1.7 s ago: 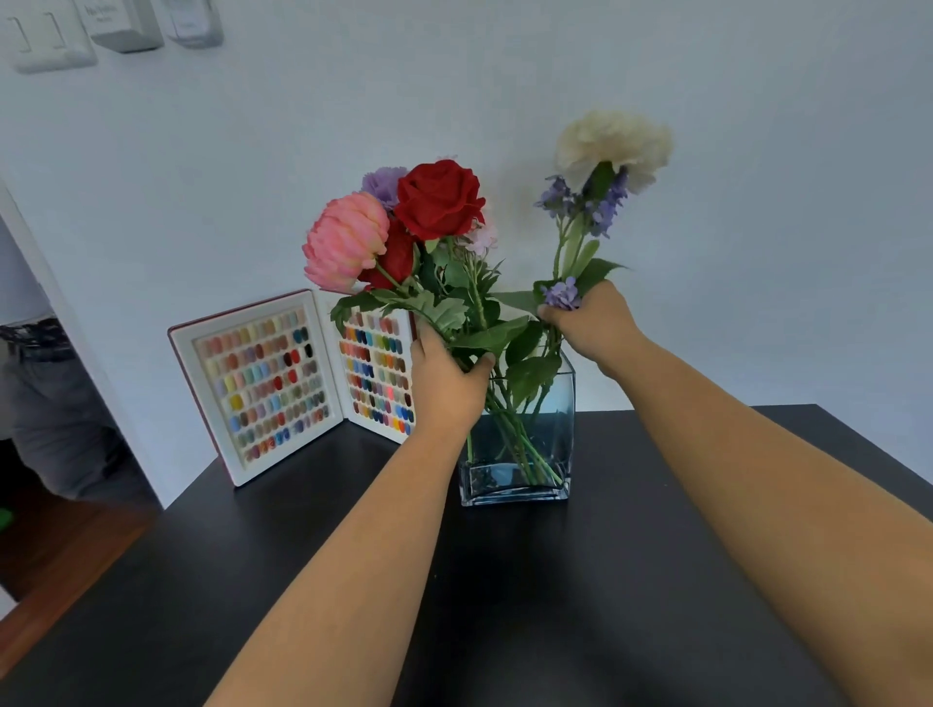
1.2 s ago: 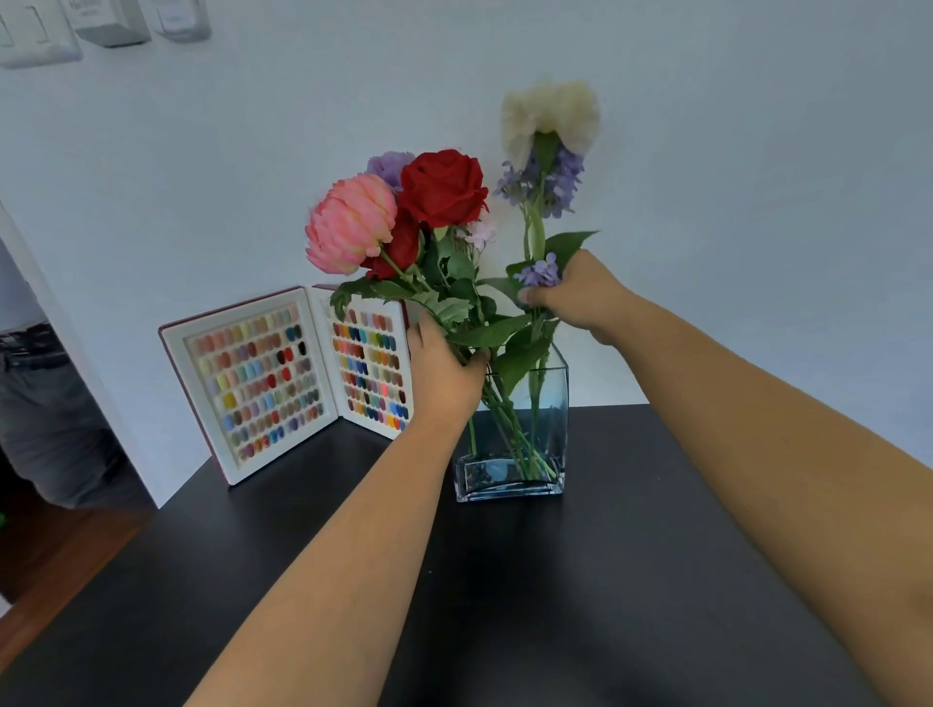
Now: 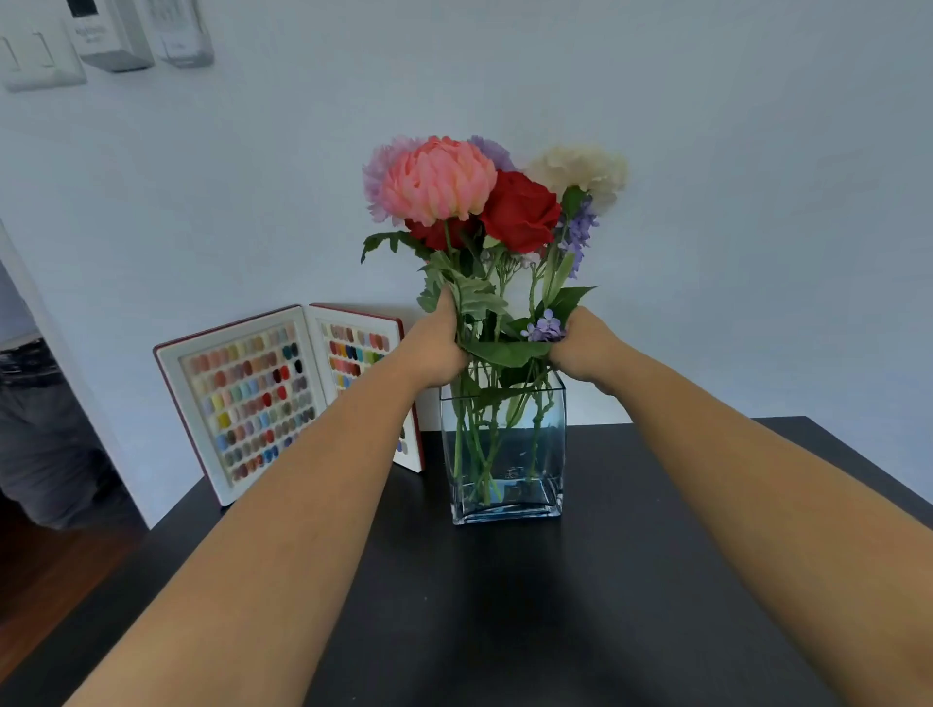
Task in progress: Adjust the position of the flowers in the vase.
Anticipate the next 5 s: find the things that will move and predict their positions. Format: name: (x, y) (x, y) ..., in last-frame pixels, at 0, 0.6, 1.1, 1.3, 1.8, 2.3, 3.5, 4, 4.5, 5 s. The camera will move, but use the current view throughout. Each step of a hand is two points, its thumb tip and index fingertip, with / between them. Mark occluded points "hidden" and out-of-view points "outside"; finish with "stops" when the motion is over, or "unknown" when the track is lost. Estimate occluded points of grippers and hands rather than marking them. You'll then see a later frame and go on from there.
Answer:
coral pink peony stem: (439, 182) (482, 217) (523, 241) (523, 241) (493, 222) (549, 209) (622, 226) (629, 230) (627, 246) (570, 205)
cream flower with purple sprigs: (577, 207) (623, 251) (639, 240) stops
red rose stem: (440, 233) (403, 223) (379, 240) (379, 240) (379, 240) (384, 244) (470, 171) (489, 230) (464, 228) (464, 228)
red rose stem: (520, 211) (552, 233) hidden hidden hidden (514, 235) (559, 231) (561, 232) (562, 250) (562, 250)
pale pink carnation stem: (385, 178) (366, 207) stops
left hand: (479, 344)/(446, 272) (486, 369)/(444, 306) (463, 363)/(419, 322) (454, 360)/(419, 332) (458, 379)/(447, 353) (463, 381)/(451, 349) (469, 321)/(473, 289) (482, 366)/(480, 327) (473, 375)/(461, 342) (514, 374)/(501, 347)
right hand: (538, 346)/(559, 343) (541, 362)/(557, 371) (561, 358)/(562, 347) (614, 361)/(665, 319) (480, 328)/(491, 319) (496, 323)/(516, 336) (530, 333)/(562, 353) (528, 334)/(556, 358) (541, 361)/(569, 349) (519, 279)/(528, 257)

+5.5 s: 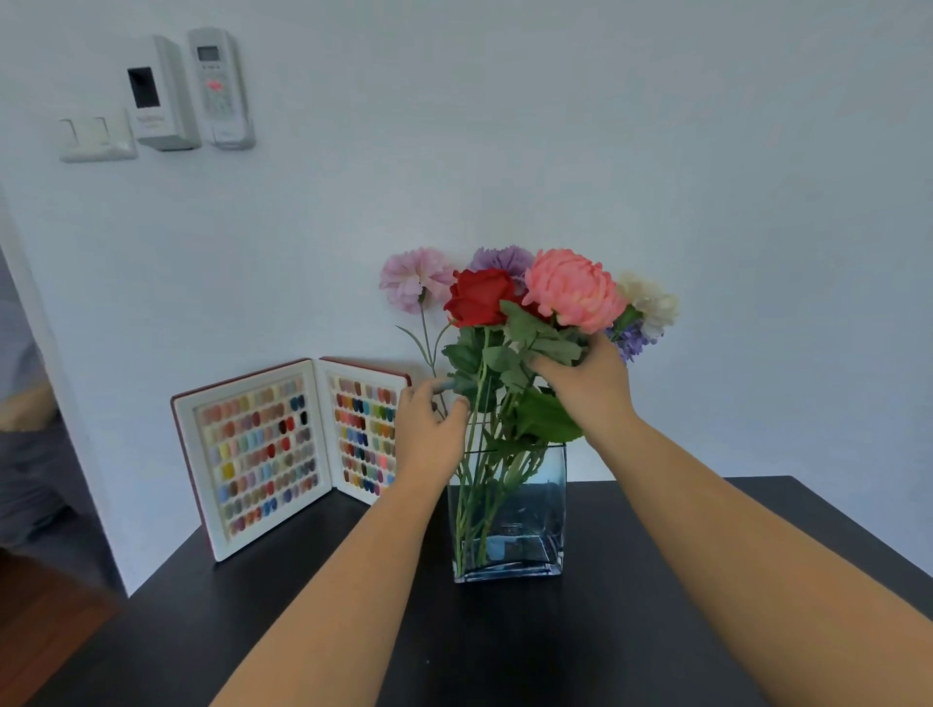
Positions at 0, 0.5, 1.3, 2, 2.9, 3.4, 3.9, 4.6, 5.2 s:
coral pink peony stem: (573, 290) (544, 284) (602, 87) (458, 177) (400, 271) (430, 269) (367, 284) (407, 272) (378, 278)
cream flower with purple sprigs: (639, 316) (639, 316) (639, 316) (639, 316) (639, 316) (639, 316) (615, 311) (590, 273) (613, 290)
pale pink carnation stem: (417, 278) (412, 265) (388, 265) (388, 271) (343, 310) stops
left hand: (462, 395)/(457, 378) (445, 386)/(434, 376) (449, 386)/(446, 391) (445, 394)/(445, 396) (406, 371)/(412, 350) (447, 407)/(432, 383) (445, 427)/(433, 407) (451, 424)/(441, 411) (440, 440)/(421, 412)
right hand: (528, 354)/(558, 336) (499, 385)/(520, 383) (525, 254)/(529, 262) (443, 233)/(446, 236) (430, 400)/(436, 393) (608, 387)/(579, 376) (546, 396)/(546, 399) (554, 377)/(547, 375) (563, 386)/(586, 363)

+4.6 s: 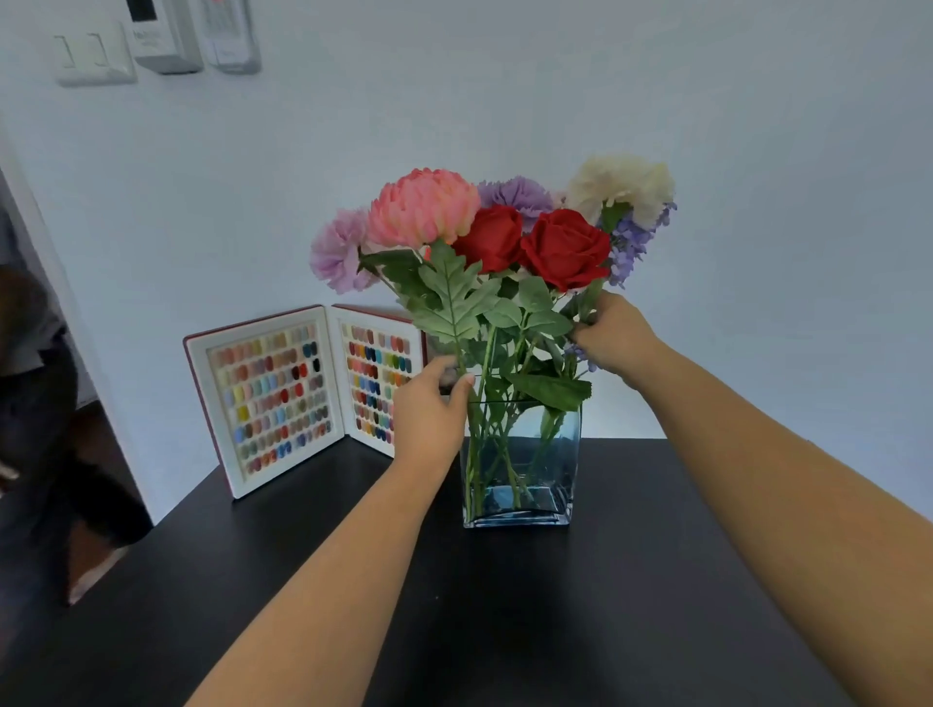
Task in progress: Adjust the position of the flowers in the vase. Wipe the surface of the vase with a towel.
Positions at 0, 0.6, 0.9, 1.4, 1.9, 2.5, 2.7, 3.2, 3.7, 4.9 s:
coral pink peony stem: (424, 208) (396, 213) stops
cream flower with purple sprigs: (621, 216) (647, 235) stops
dark blue towel: hidden hidden hidden hidden hidden outside outside outside outside (635, 503)
left hand: (466, 373)/(456, 360) (454, 389)/(435, 361) (453, 399)/(440, 377) (454, 403)/(438, 374) (559, 437)/(559, 397) (807, 626)/(808, 567) (926, 705)/(914, 631) outside outside (510, 418)/(506, 434)
right hand: (575, 328)/(567, 326) (584, 337)/(609, 315) (619, 385)/(649, 362) (624, 410)/(644, 366) (689, 432)/(682, 397) (909, 631)/(881, 603) outside outside outside (618, 483)/(626, 455)

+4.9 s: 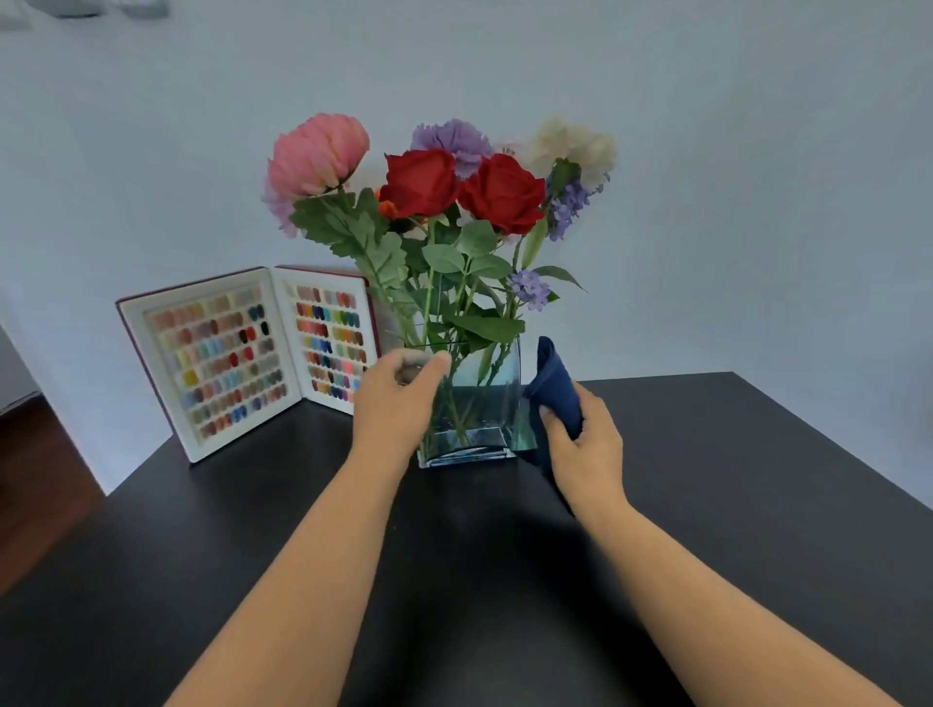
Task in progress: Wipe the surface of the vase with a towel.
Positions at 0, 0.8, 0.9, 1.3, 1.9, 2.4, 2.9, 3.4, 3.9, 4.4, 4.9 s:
dark blue towel: (551, 408) (452, 380) (447, 394) (480, 398) (508, 431) (476, 444) (521, 436) (518, 361) (508, 402) (478, 409) (476, 403)
left hand: (446, 352)/(443, 367) (418, 342)/(407, 336) (420, 344)/(419, 337) (419, 346)/(412, 337) (420, 340)/(409, 336) stops
right hand: (550, 407)/(556, 380) (450, 409)/(446, 365) (437, 424)/(424, 384) (503, 415)/(469, 392) (499, 473)/(473, 459) (469, 480)/(442, 462) (507, 480)/(488, 462) (552, 376)/(516, 344) (534, 410)/(504, 381) (486, 445)/(475, 404) (492, 399)/(481, 363)

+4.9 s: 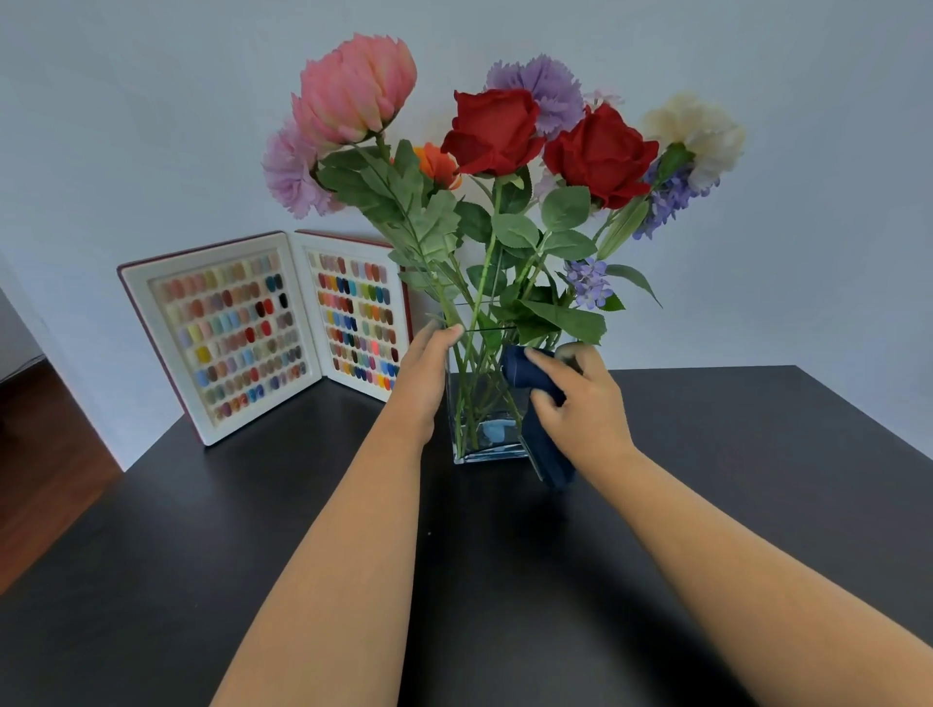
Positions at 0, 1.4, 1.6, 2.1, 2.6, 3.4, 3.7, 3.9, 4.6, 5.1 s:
dark blue towel: (539, 408) (495, 431) (493, 441) (505, 448) (561, 449) (609, 474) (586, 401) (568, 412) (530, 402) (524, 405)
right hand: (543, 395)/(533, 353) (477, 460)/(452, 417) (471, 465)/(444, 433) (484, 481)/(462, 454) (535, 472)/(512, 447) (602, 445)/(579, 417) (599, 386)/(584, 348) (581, 437)/(563, 383) (528, 411)/(519, 361) (535, 396)/(521, 346)

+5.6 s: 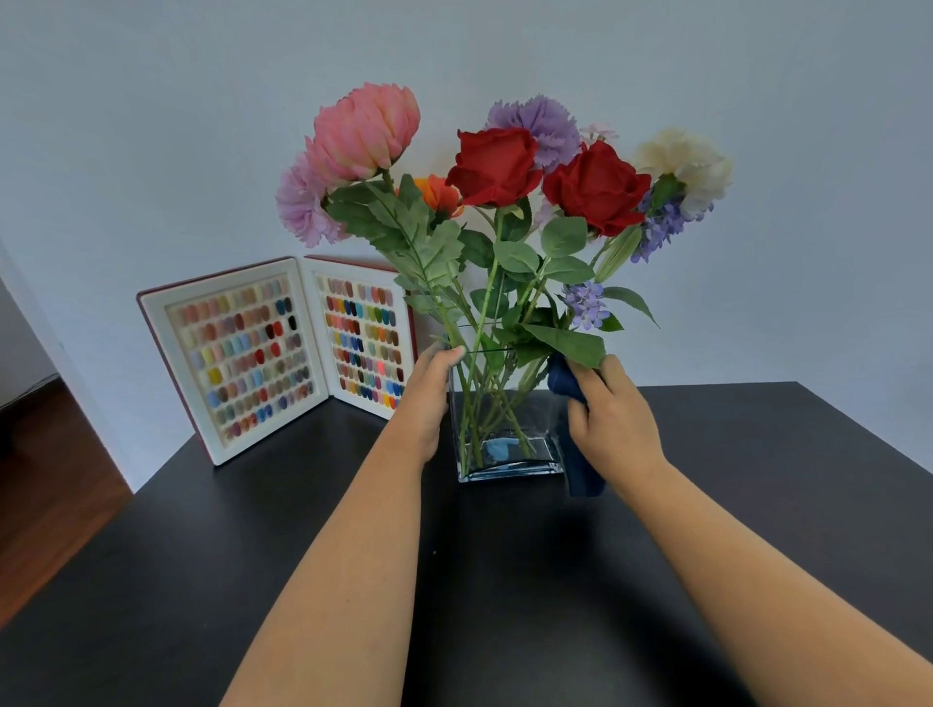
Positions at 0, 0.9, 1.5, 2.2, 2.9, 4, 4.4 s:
dark blue towel: (574, 423) (512, 410) (527, 460) (639, 468) (651, 487) (902, 598) outside
left hand: (462, 346)/(455, 341) (463, 343)/(452, 333) (463, 344)/(456, 338) (461, 346)/(461, 340) (607, 468)/(592, 435) (911, 568)/(888, 530) outside
right hand: (582, 400)/(569, 350) (515, 420)/(505, 366) (504, 493)/(469, 461) (599, 478)/(580, 458) (679, 439)/(652, 406) outside outside

